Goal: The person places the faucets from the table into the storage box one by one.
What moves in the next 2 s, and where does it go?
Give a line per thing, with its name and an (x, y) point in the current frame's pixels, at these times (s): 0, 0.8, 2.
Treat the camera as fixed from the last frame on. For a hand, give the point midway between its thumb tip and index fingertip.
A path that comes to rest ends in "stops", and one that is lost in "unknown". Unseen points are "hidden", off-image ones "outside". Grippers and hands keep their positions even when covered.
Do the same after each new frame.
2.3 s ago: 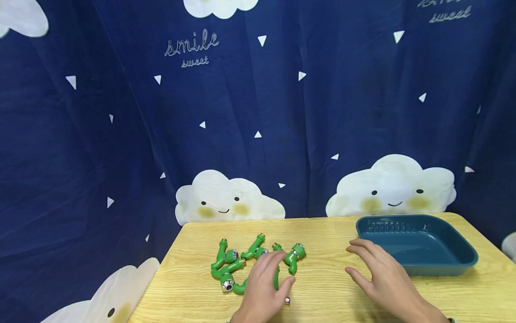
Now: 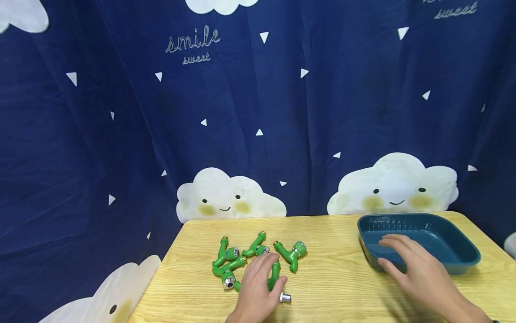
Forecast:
right hand: (380, 253) (404, 250) (429, 244)

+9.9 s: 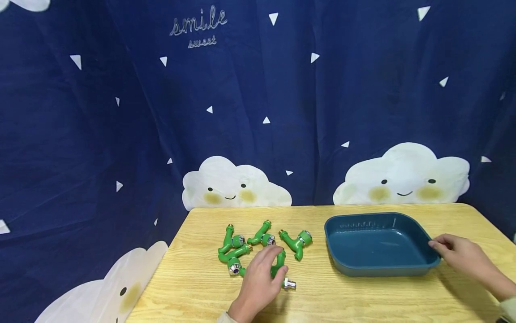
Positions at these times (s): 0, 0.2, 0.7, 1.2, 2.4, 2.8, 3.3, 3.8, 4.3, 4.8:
dark teal plastic storage box: (381, 243) (378, 243) (371, 243) (363, 244) (350, 242) (346, 241) stops
right hand: (432, 241) (428, 242) (421, 244) (411, 244) (396, 245) (392, 244) (390, 242) (395, 233) (387, 230) (386, 227)

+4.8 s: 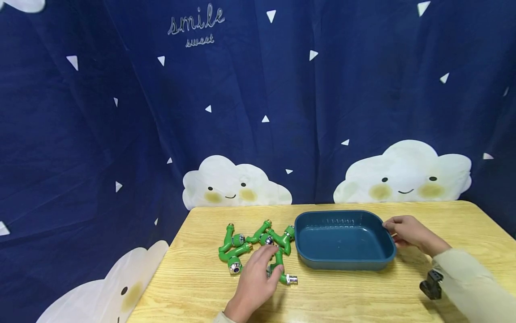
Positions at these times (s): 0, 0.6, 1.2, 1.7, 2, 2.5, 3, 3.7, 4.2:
left hand: (282, 256) (282, 256) (283, 254) (283, 253) (283, 252) (277, 241) (273, 233) (272, 237) (269, 258)

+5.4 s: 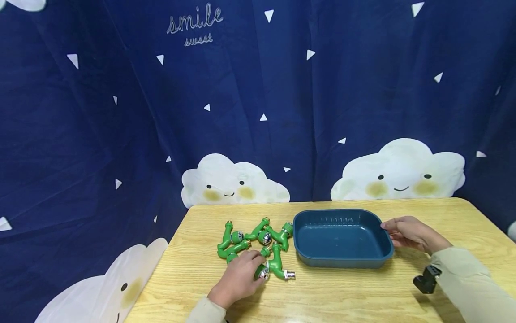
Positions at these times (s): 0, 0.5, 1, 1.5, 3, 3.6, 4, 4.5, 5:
green faucet with chrome cap: (260, 265) (260, 265) (261, 263) (261, 261) (273, 252) (284, 252) (286, 252) (289, 250) (297, 246)
left hand: (268, 270) (268, 268) (266, 266) (266, 265) (282, 255) (293, 255) (295, 256) (299, 253) (306, 249)

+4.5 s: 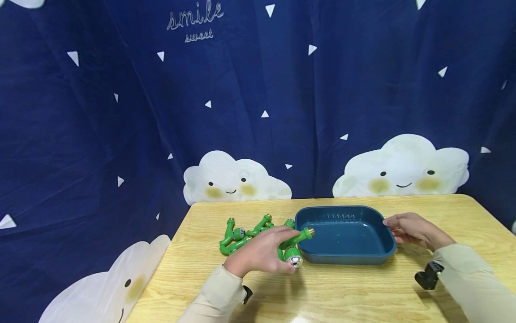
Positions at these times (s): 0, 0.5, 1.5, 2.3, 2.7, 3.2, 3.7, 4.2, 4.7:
green faucet with chrome cap: (291, 247) (299, 244) (321, 240) (333, 237) (335, 234) (344, 233) (347, 231) (352, 232) (360, 236)
left hand: (300, 250) (308, 246) (329, 242) (341, 240) (343, 239) (351, 237) (352, 239) (357, 238) (366, 241)

